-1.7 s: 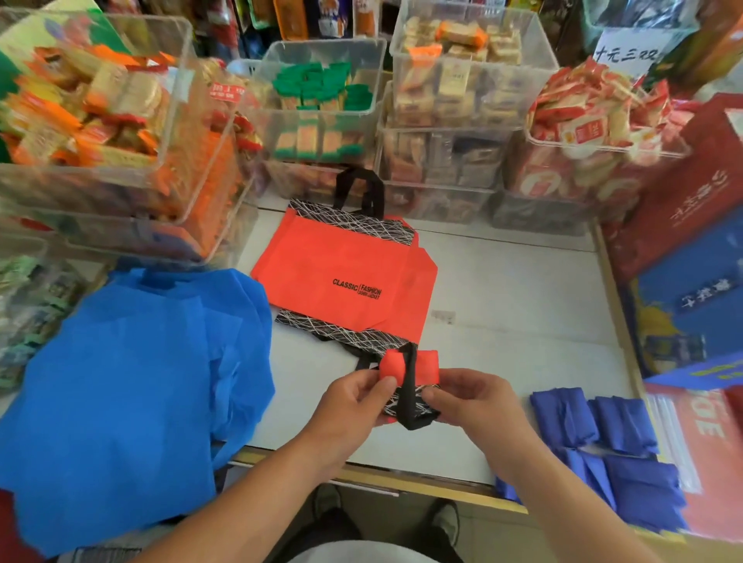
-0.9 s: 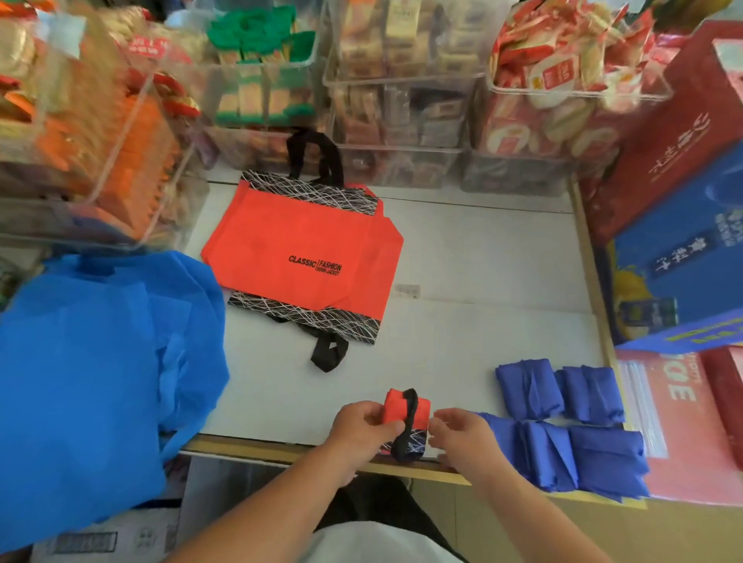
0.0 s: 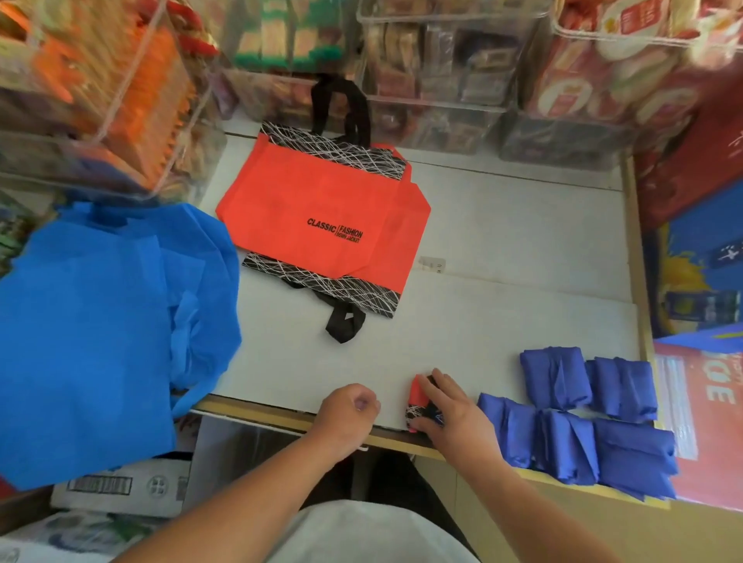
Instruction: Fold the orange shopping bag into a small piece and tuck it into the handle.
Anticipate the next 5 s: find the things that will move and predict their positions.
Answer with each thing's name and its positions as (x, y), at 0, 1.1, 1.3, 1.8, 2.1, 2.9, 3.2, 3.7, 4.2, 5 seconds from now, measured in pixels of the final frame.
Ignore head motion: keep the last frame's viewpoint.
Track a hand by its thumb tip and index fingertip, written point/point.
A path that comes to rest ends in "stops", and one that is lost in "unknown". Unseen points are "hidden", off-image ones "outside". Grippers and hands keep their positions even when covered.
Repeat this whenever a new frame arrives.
orange shopping bag with black handles: (316, 203) (324, 207) (330, 205) (369, 248) (374, 254) (369, 256) (369, 255) (364, 235) (370, 241) (361, 233)
left hand: (376, 398)/(378, 397) (295, 259)/(291, 264) (335, 267)/(339, 270) (312, 271)/(325, 269) (312, 238)/(310, 248) (346, 269)/(340, 235) (333, 292)/(343, 267) (321, 224)/(306, 239) (334, 233)/(326, 222) (332, 262)/(339, 248)
right hand: (413, 417)/(421, 372) (360, 281)/(382, 250) (357, 281)/(380, 227) (430, 282)/(432, 286) (437, 256)/(455, 275) (378, 262)/(384, 233) (377, 261)/(382, 235) (416, 232)/(419, 234) (425, 227)/(423, 218) (342, 305)/(344, 257)

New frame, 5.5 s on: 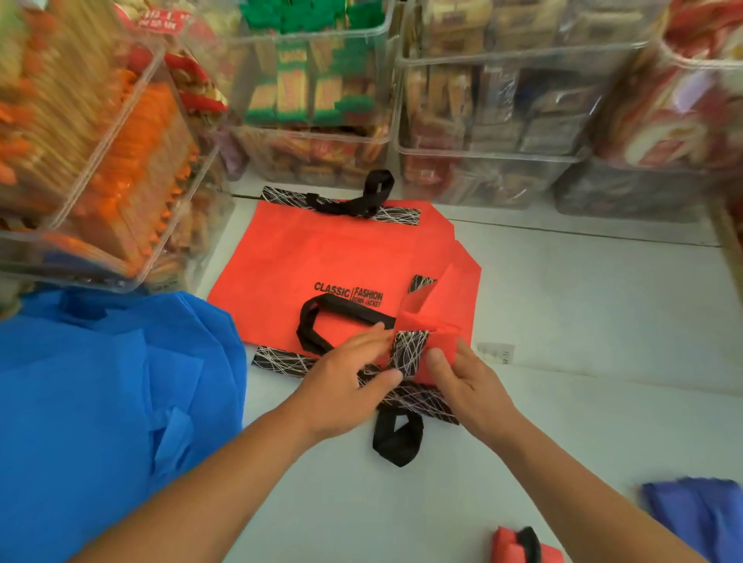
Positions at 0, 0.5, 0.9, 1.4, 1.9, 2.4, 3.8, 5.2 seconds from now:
orange shopping bag with black handles: (427, 337) (424, 329) (417, 333) (419, 308) (421, 307) (410, 324) outside outside
left hand: (397, 375)/(414, 340) (402, 320)/(394, 319) (405, 363)/(409, 321) (413, 299)/(402, 295) (420, 299)/(409, 270) (410, 328)/(401, 298) outside unknown
right hand: (430, 347)/(410, 355) (429, 300)/(446, 280) (420, 292)/(427, 289) (440, 267)/(425, 295) (429, 289)/(434, 294) (412, 308)/(417, 306) (678, 408)/(631, 389) (490, 429)/(497, 412)

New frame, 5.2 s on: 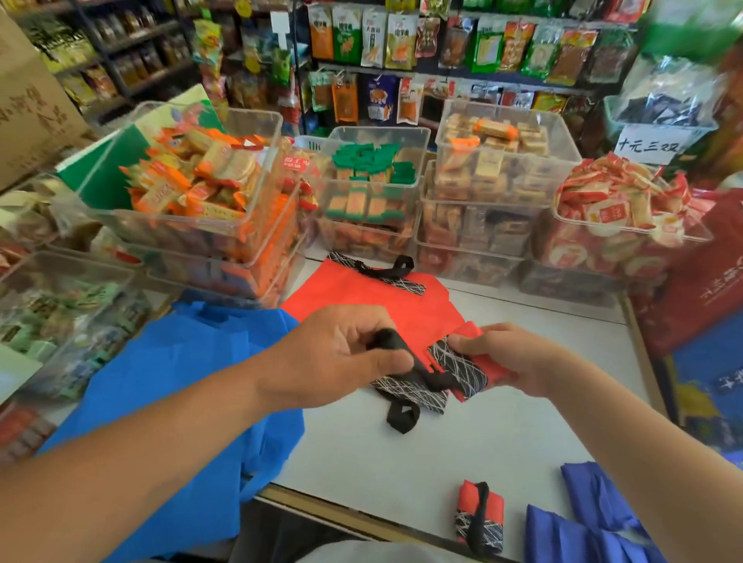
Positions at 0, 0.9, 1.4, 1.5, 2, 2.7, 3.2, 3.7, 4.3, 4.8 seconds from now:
orange shopping bag with black handles: (468, 362) (423, 381) (446, 389) (445, 392) (442, 376) (434, 374) (428, 381) (435, 369) (432, 364) (432, 356)
left hand: (409, 359)/(395, 358) (321, 314)/(318, 332) (388, 370)/(396, 390) (400, 358)/(407, 378) (441, 350)/(446, 358) (415, 349)/(405, 343) (406, 346)/(411, 349) (418, 356)/(422, 330) (411, 350)/(422, 336) (426, 341)/(413, 339)
right hand: (445, 346)/(451, 352) (414, 357)/(412, 362) (423, 388)/(433, 368) (422, 397)/(433, 376) (421, 379)/(430, 370) (423, 366)/(436, 365) (418, 374)/(420, 358) (426, 374)/(425, 351) (420, 364)/(421, 348) (425, 360)/(428, 345)

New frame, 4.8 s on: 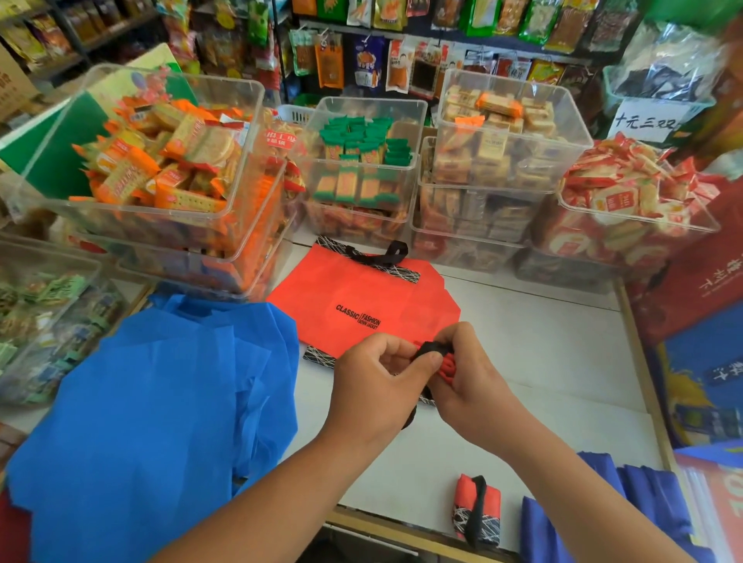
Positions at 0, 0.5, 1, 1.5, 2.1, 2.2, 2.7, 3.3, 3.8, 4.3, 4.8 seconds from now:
orange shopping bag with black handles: (438, 364) (447, 362) (443, 369) (444, 404) (426, 496) (426, 497) (418, 493) stops
orange shopping bag with black handles: (358, 300) (358, 300) (358, 300) (358, 300) (358, 300) (358, 300) (358, 300) (354, 303) (357, 304) (404, 356) (444, 375)
left hand: (435, 355)/(420, 353) (420, 373)/(424, 360) (427, 399)/(436, 380) (430, 402)/(437, 386) (434, 485)/(421, 468) (428, 480)/(419, 470) (403, 463)/(388, 449) (356, 352)/(344, 333) (353, 351)/(350, 357) (438, 409)/(431, 393) (395, 353)/(372, 366)
right hand: (431, 370)/(436, 357) (449, 354)/(449, 335) (457, 348)/(449, 345) (448, 379)/(442, 373) (496, 492)/(493, 473) (480, 503)/(481, 473) (470, 457)/(472, 438) (391, 366)/(403, 353) (404, 348)/(417, 332) (451, 395)/(454, 403) (506, 363)/(501, 367)

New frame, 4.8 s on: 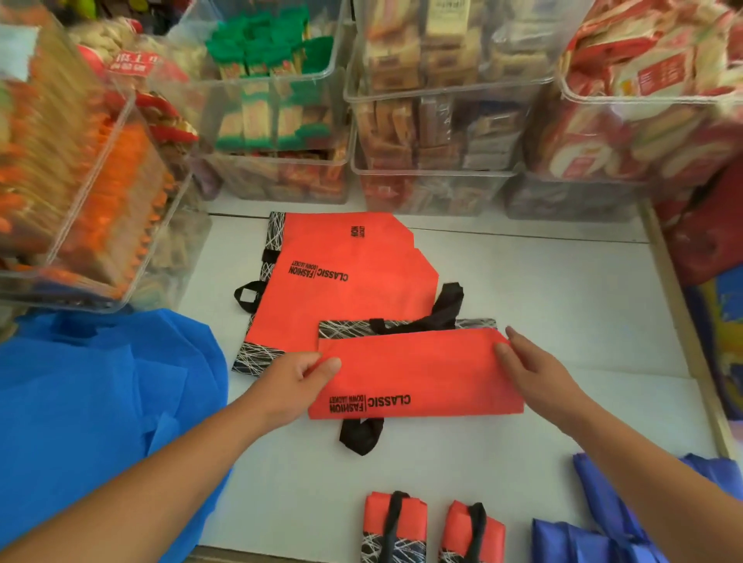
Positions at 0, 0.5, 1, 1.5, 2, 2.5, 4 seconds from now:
orange shopping bag with black handles: (416, 371) (411, 372) (413, 370) (418, 364) (413, 364) (404, 348) (405, 335)
left hand: (339, 359)/(309, 382) (347, 364)/(355, 328) (350, 368)/(349, 360) (378, 423)/(364, 363) (365, 422)/(364, 368) (358, 345)/(349, 347) (372, 360)/(373, 312)
right hand: (499, 347)/(493, 349) (483, 347)/(477, 327) (439, 323)/(414, 303) (432, 265)/(439, 262) (431, 387)/(442, 356) (431, 338)/(419, 323) (416, 309)/(438, 277)

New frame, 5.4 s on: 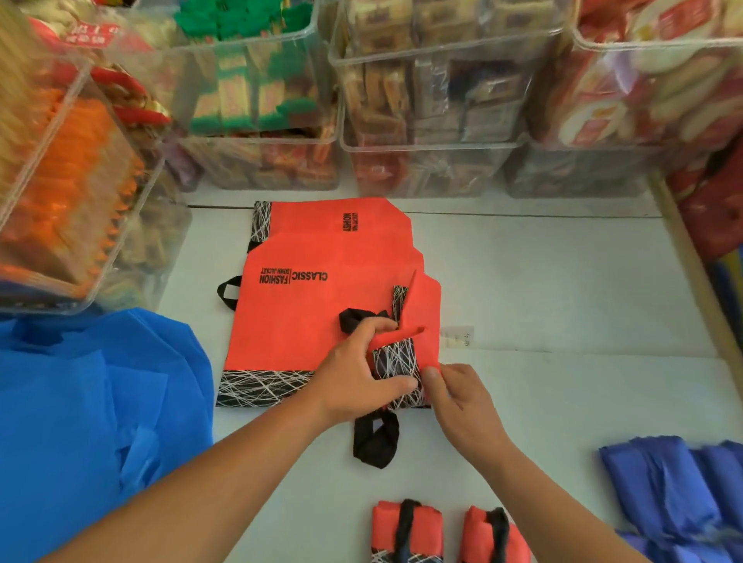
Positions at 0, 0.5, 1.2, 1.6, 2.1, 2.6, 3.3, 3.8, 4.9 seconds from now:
orange shopping bag with black handles: (404, 354) (406, 332) (415, 318) (404, 321) (397, 319) (395, 326) (402, 308) (407, 304) (404, 314)
left hand: (414, 381)/(399, 329) (396, 333)/(397, 304) (408, 311)/(395, 323) (384, 328)/(373, 315) (407, 360)/(411, 333) (391, 378)/(400, 349) (393, 313)/(390, 301) (409, 293)/(397, 278) (393, 313)/(383, 291)
right hand: (428, 365)/(432, 400) (411, 307)/(412, 341) (417, 285)/(421, 289) (416, 276)/(421, 283) (411, 285)/(420, 291) (405, 289)/(417, 286) (417, 292)/(404, 288) (420, 300)/(421, 285) (414, 297)/(423, 287)

